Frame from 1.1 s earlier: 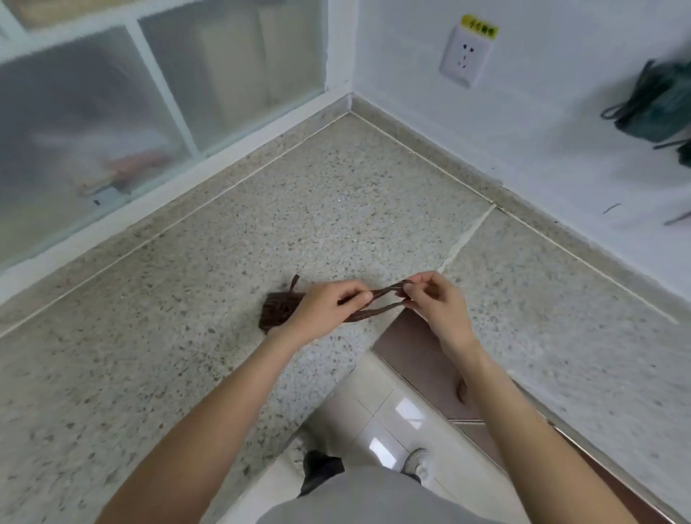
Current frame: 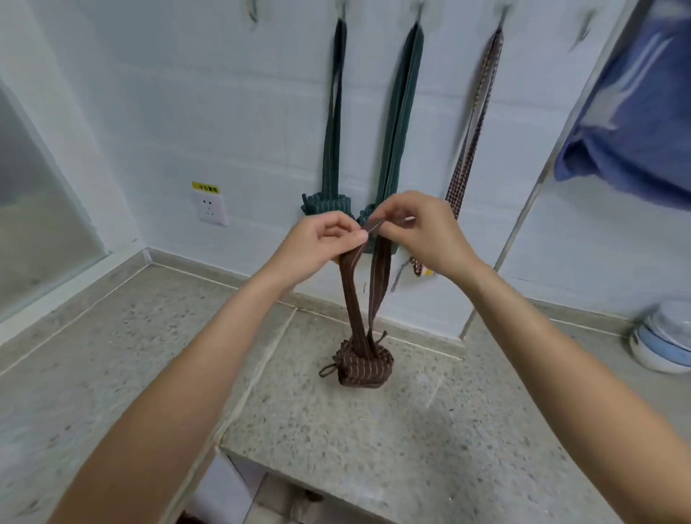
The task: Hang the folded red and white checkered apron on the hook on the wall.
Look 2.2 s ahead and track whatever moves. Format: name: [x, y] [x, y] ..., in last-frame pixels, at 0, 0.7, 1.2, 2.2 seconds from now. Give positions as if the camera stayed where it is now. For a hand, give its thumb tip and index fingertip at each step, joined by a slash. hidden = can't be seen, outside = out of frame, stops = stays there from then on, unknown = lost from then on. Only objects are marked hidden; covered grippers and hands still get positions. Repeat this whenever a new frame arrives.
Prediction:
folded brown striped apron: [363, 363] [247, 235] [247, 158] [264, 194]
left hand: [365, 235]/[365, 234] [262, 63]/[267, 72] [248, 19]/[234, 6] [262, 166]/[265, 147]
right hand: [374, 223]/[372, 220] [289, 80]/[292, 76] outside [270, 175]/[287, 155]

